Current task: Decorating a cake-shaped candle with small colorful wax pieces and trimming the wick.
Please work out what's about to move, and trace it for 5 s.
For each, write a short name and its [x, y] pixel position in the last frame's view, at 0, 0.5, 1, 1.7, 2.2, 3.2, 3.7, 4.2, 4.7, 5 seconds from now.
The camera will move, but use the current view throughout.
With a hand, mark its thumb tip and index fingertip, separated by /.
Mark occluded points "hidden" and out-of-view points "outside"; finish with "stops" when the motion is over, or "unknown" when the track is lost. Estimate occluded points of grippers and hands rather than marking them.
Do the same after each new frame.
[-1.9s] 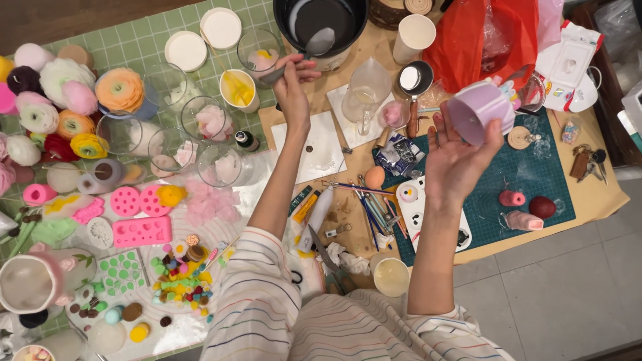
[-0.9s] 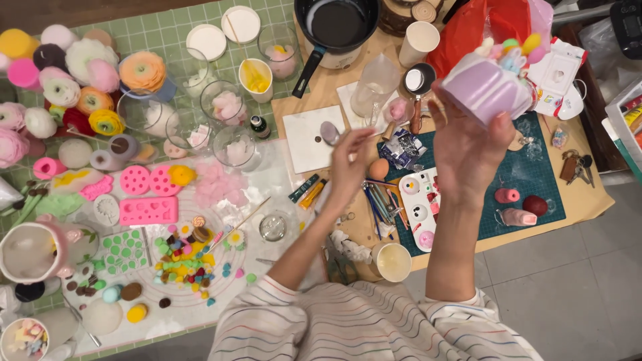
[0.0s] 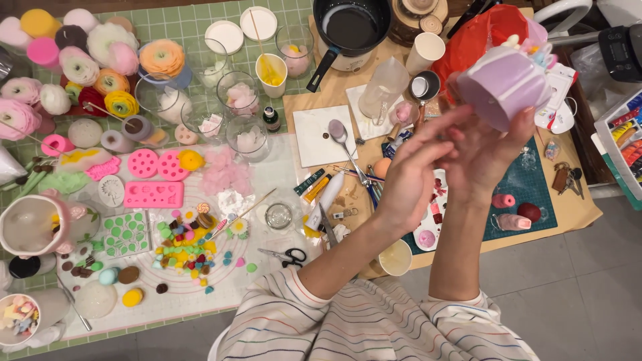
purple cake-shaped candle: [505, 86] [499, 77] [498, 76] [496, 76] [472, 81] [463, 88] [465, 109] [433, 123] [436, 120] [424, 123]
crumpled white tissue: [341, 232] [341, 232] [341, 232] [341, 232] [341, 232] [341, 232] [341, 232] [346, 229] [346, 164] [382, 138]
left hand: [444, 147]/[457, 115] [452, 153]/[447, 144] [446, 150]/[442, 139] [444, 146]/[439, 137] [437, 139]/[424, 130] [429, 140]/[419, 132] [313, 163]/[315, 154] [352, 236]/[354, 224] [347, 173]/[342, 160] [388, 152]/[390, 133]
right hand: [537, 115]/[495, 72] [542, 104]/[485, 64] [539, 100]/[493, 64] [535, 97]/[475, 68] [509, 96]/[460, 72] [496, 103]/[447, 81] [488, 126]/[453, 102] [455, 140]/[422, 119] [462, 135]/[415, 120] [450, 136]/[417, 114]

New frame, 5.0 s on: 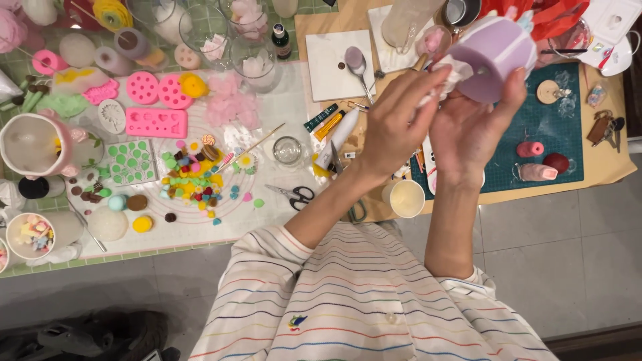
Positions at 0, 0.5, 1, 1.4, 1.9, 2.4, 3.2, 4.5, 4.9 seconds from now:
purple cake-shaped candle: [492, 58] [485, 63] [486, 69] [488, 71] [479, 69] [483, 72] [478, 68] stops
crumpled white tissue: [448, 76] [447, 107] [441, 110] [436, 113] [433, 113] [420, 111] [408, 83] [398, 76] [401, 73]
left hand: [435, 95]/[444, 69] [444, 116]/[456, 87] [451, 106]/[451, 89] [453, 108]/[447, 96] [457, 101]/[451, 93] [433, 108]/[431, 96] [456, 96]/[433, 39] [446, 92]/[425, 25] [453, 89]/[427, 22]
right hand: [527, 79]/[482, 44] [513, 86]/[482, 49] [514, 93]/[481, 56] [520, 97]/[482, 58] [514, 96]/[476, 62] [525, 96]/[468, 61] [518, 94]/[469, 52] [512, 97]/[457, 56] [514, 94]/[464, 52]

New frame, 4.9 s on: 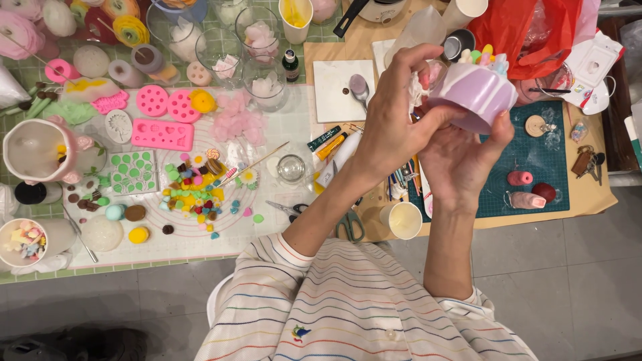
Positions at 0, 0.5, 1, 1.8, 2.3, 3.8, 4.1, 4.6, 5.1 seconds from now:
purple cake-shaped candle: [473, 92] [473, 91] [472, 92] [492, 89] [481, 88] [473, 86] [483, 83] [481, 84] [466, 83]
crumpled white tissue: [416, 92] [417, 92] [418, 94] [439, 122] [441, 143] [431, 131] [447, 144] [441, 135] [430, 116]
left hand: [454, 110]/[434, 48] [461, 117]/[436, 50] [461, 114]/[440, 52] [450, 125]/[451, 105] [448, 139]/[457, 127] [448, 121]/[446, 113] [457, 136]/[459, 129] [454, 128]/[456, 120] [444, 113]/[439, 103]
right hand: [510, 118]/[464, 78] [509, 115]/[462, 77] [506, 119]/[466, 78] [528, 115]/[484, 76] [513, 113]/[468, 78] [496, 113]/[458, 76] [508, 108]/[469, 76] [507, 111]/[469, 78] [497, 100]/[455, 69]

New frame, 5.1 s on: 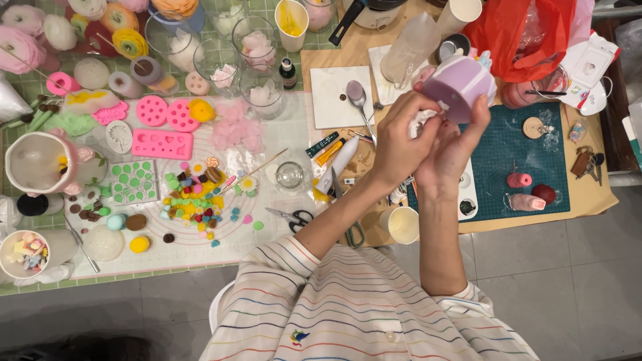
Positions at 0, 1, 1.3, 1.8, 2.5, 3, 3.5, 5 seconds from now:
crumpled white tissue: [424, 119] [411, 123] [412, 122] [401, 123] [415, 124] [417, 134] [413, 120] [430, 126]
left hand: [438, 117]/[433, 107] [434, 112]/[414, 111] [434, 111]/[413, 110] [420, 113]/[409, 108] [419, 118]/[421, 109] [424, 129]/[429, 121] [427, 113]/[426, 104] [445, 122]/[439, 107]
right hand: [490, 103]/[448, 73] [467, 112]/[438, 88] [472, 113]/[443, 85] [478, 111]/[449, 84] [477, 107]/[443, 78] [480, 108]/[443, 81] [478, 106]/[452, 74] [492, 112]/[449, 82]

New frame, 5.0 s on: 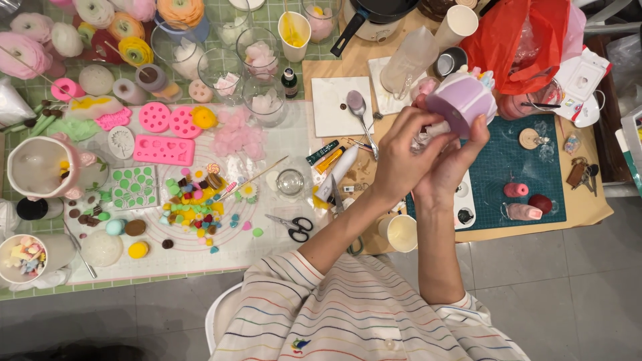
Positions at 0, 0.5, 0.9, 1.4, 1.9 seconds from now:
crumpled white tissue: [428, 135] [421, 130] [418, 136] [414, 126] [420, 139]
left hand: [443, 132]/[438, 118] [436, 122]/[435, 107] [435, 126]/[436, 120] [430, 121]/[420, 109] [436, 130]/[429, 118]

